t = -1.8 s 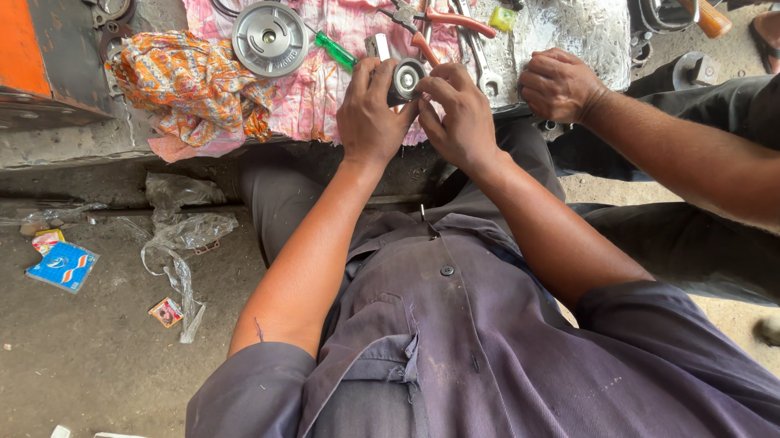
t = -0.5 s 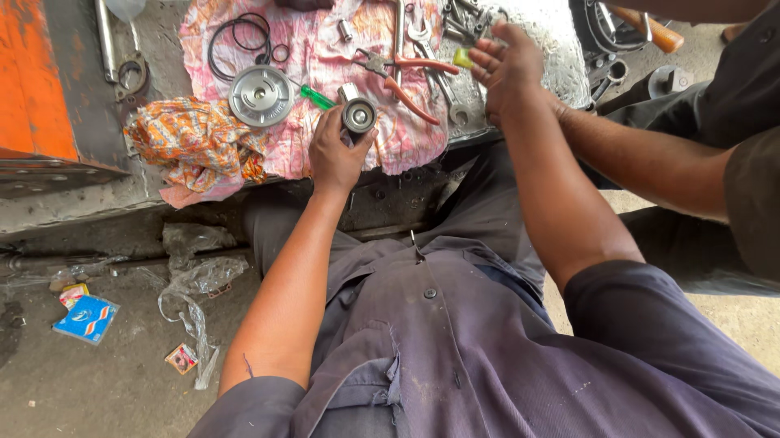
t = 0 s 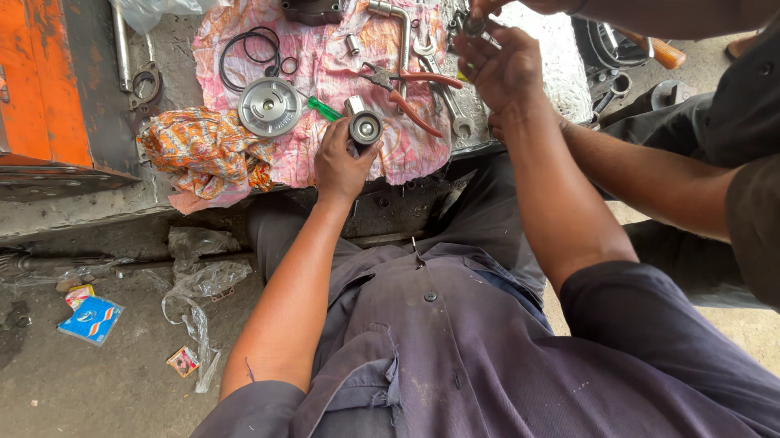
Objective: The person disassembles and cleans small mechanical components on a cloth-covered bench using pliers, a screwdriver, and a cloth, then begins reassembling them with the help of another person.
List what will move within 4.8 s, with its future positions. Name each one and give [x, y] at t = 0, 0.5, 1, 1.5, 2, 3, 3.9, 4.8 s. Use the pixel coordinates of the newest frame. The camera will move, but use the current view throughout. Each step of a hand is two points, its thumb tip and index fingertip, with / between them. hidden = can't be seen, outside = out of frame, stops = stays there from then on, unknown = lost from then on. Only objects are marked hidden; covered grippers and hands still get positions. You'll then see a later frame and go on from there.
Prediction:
small round metal cap: [475, 24] [439, 94] [426, 137] [393, 117] [365, 127] stops
right hand: [499, 31]/[479, 22] [451, 93]/[442, 87] [436, 144]/[431, 132] [400, 123]/[398, 118] [376, 115]/[381, 119] [371, 119]/[389, 121] [362, 136]/[381, 117] [364, 127]/[380, 120]

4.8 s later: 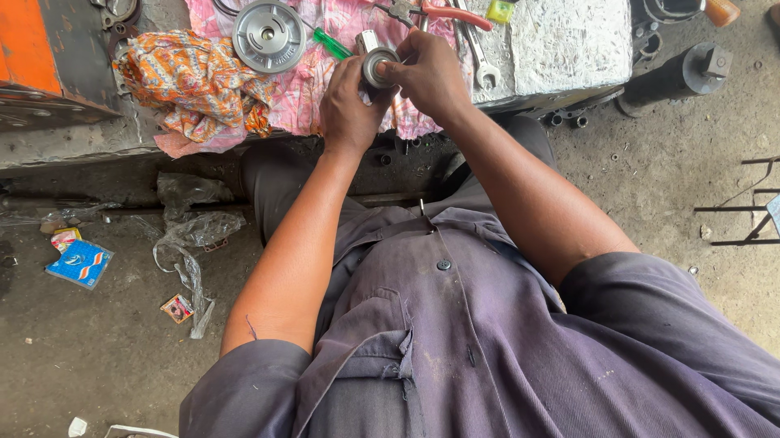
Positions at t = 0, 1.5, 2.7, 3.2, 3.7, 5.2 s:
left hand: [398, 84]/[372, 59] [399, 85]/[373, 63] [400, 85]/[373, 60] [397, 99]/[365, 53] [373, 127]/[351, 88] [409, 137]/[411, 138]
right hand: [381, 67]/[399, 62] [383, 66]/[397, 61] [381, 62]/[394, 60] [478, 58]/[479, 66] outside [428, 142]/[430, 153]

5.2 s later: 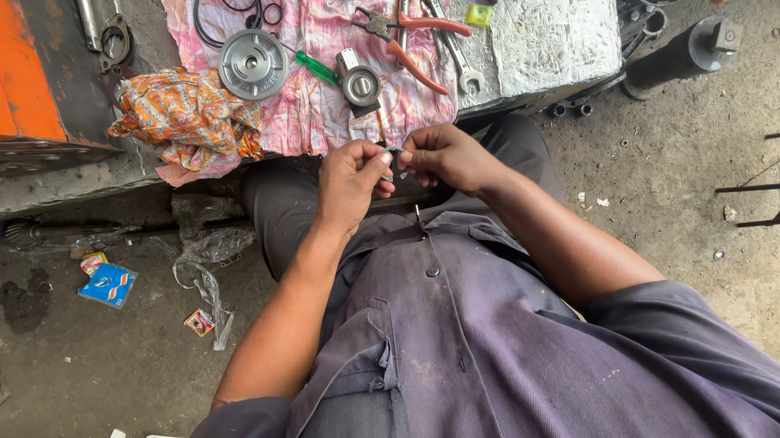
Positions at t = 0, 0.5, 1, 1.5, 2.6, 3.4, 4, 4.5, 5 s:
metal circlip ring: [392, 155] [363, 145] [364, 139] [402, 177] [376, 160] [374, 161] [368, 166] [363, 167] [359, 168]
red-handled circlip pliers: [405, 36] [405, 36] [402, 30] [455, 157] [436, 177] [429, 176] [426, 181] [420, 182] [415, 184]
left hand: [384, 154]/[387, 155] [351, 141]/[353, 145] [351, 141]/[353, 145] [384, 173]/[392, 165] [366, 155]/[378, 168] [366, 153]/[375, 167] [383, 164]/[386, 165] [378, 165]/[379, 166] [373, 165]/[375, 168]
right hand: [403, 157]/[406, 167] [405, 86]/[430, 19] [406, 47]/[433, 15] [447, 171]/[433, 153] [433, 207]/[442, 164] [438, 196]/[444, 158] [434, 200]/[440, 163] [428, 203]/[433, 166] [423, 208]/[425, 153]

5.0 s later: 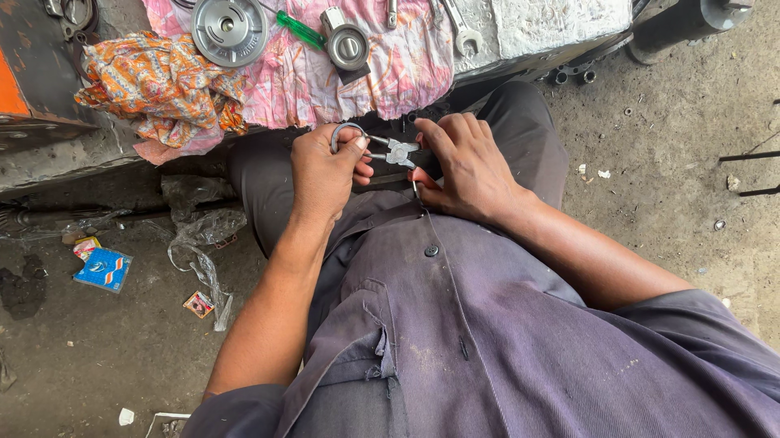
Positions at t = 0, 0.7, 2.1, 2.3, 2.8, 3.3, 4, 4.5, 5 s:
metal circlip ring: [349, 140] [344, 133] [345, 35] [345, 36] [342, 33] [344, 35] [345, 38] [348, 38] [349, 46]
red-handled circlip pliers: [408, 153] [406, 146] [399, 40] [399, 42] [399, 40] [398, 41] [400, 42] [404, 44] [404, 50]
left hand: [364, 136]/[365, 139] [357, 128]/[362, 133] [348, 47]/[341, 5] [349, 51]/[344, 13] [350, 52]/outside [349, 54]/[362, 22] [350, 54]/[362, 28] [353, 46]/[366, 29] [344, 28]/[362, 26]
right hand: [418, 180]/[418, 120] [416, 171]/[422, 115] [419, 63]/[429, 24] [420, 65]/[432, 26] [425, 65]/[432, 24] [427, 63]/[430, 22] [428, 59]/[429, 24] [426, 63]/[433, 29] [427, 67]/[437, 31]

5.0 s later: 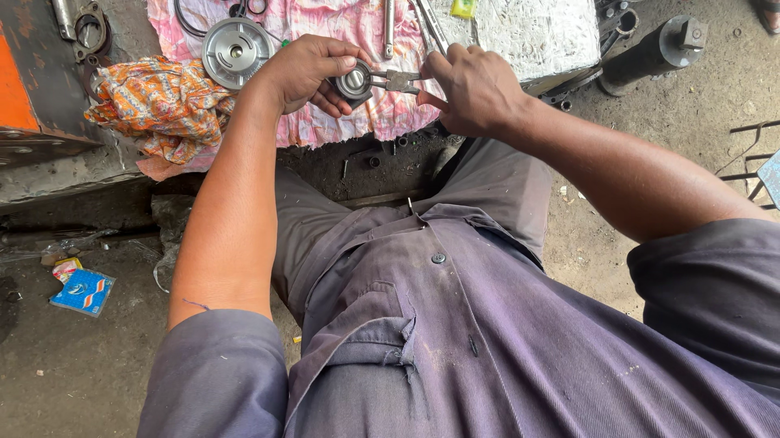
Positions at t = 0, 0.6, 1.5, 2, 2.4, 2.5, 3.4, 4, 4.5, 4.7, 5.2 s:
cylindrical metal valve housing: [353, 82] [355, 79] [356, 77] [359, 74] [352, 67] [351, 68] [365, 76] [361, 62] [363, 62] [365, 61] [373, 62]
small round metal cap: [355, 79] [356, 76] [357, 74] [359, 70] [355, 67] [354, 68] [369, 74] [363, 61] [363, 61] [366, 59] [373, 59]
red-handled circlip pliers: [411, 83] [408, 80] [410, 81] [408, 79] [458, 27] [465, 12] [504, 6] stops
green-handled screwdriver: [285, 44] [285, 44] [285, 44] [285, 44] [285, 44] [285, 44] [307, 64] [324, 38] [375, 24] [411, 14] [414, 40]
left hand: [351, 62]/[367, 61] [348, 64]/[367, 55] [343, 68]/[365, 49] [347, 63]/[367, 42] [367, 84]/[364, 40] [371, 87]/[364, 39] [389, 82]/[368, 50] [385, 73]/[347, 31] [391, 72]/[356, 52] [393, 71]/[358, 54] [387, 67]/[360, 47]
right hand: [426, 97]/[436, 67] [430, 93]/[437, 61] [429, 101]/[435, 66] [425, 97]/[434, 63] [460, 55]/[483, 14] [466, 46]/[491, 3] [312, 54]/[301, 58] [320, 28]/[320, 19] outside [436, 35]/[424, 22] [434, 53]/[429, 45]

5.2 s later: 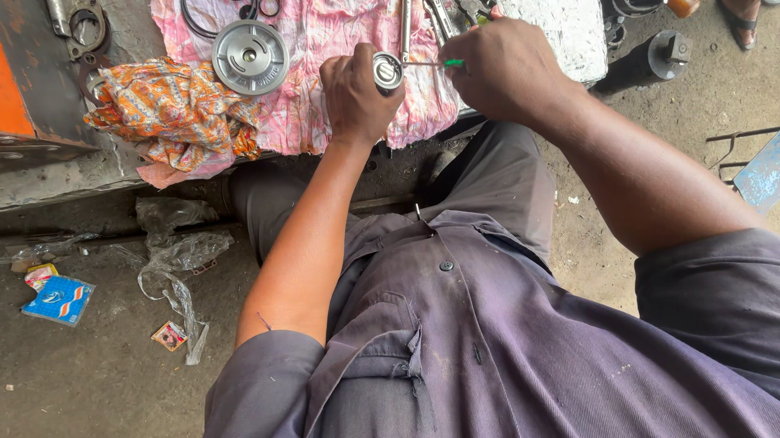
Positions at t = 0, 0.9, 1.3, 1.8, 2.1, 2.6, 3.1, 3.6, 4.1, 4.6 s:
cylindrical metal valve housing: [386, 73] [394, 82] [398, 90] [381, 77] [380, 72] [382, 74] [380, 72] [371, 72] [368, 76] [370, 79]
small round metal cap: [386, 71] [394, 81] [398, 90] [381, 76] [380, 71] [382, 73] [380, 70] [372, 69] [370, 73] [371, 77]
green-handled screwdriver: [451, 63] [438, 63] [435, 74] [446, 52] [436, 56] [432, 50] [416, 54] [413, 41] [393, 51] [390, 54]
left hand: [399, 78]/[374, 59] [406, 90]/[387, 62] [405, 83]/[395, 68] [396, 80]/[376, 61] [396, 78]/[376, 57] [396, 77]/[375, 58] [393, 80]/[375, 58] [394, 84]/[369, 49] [383, 84]/[365, 54] [385, 89]/[371, 68]
right hand: [453, 69]/[448, 61] [457, 65]/[437, 63] [459, 74]/[445, 75] [443, 64]/[435, 54] [446, 65]/[431, 57] [442, 57]/[430, 49] [443, 58]/[436, 57] [422, 48]/[410, 37] [413, 49]/[408, 48] [414, 52]/[413, 48]

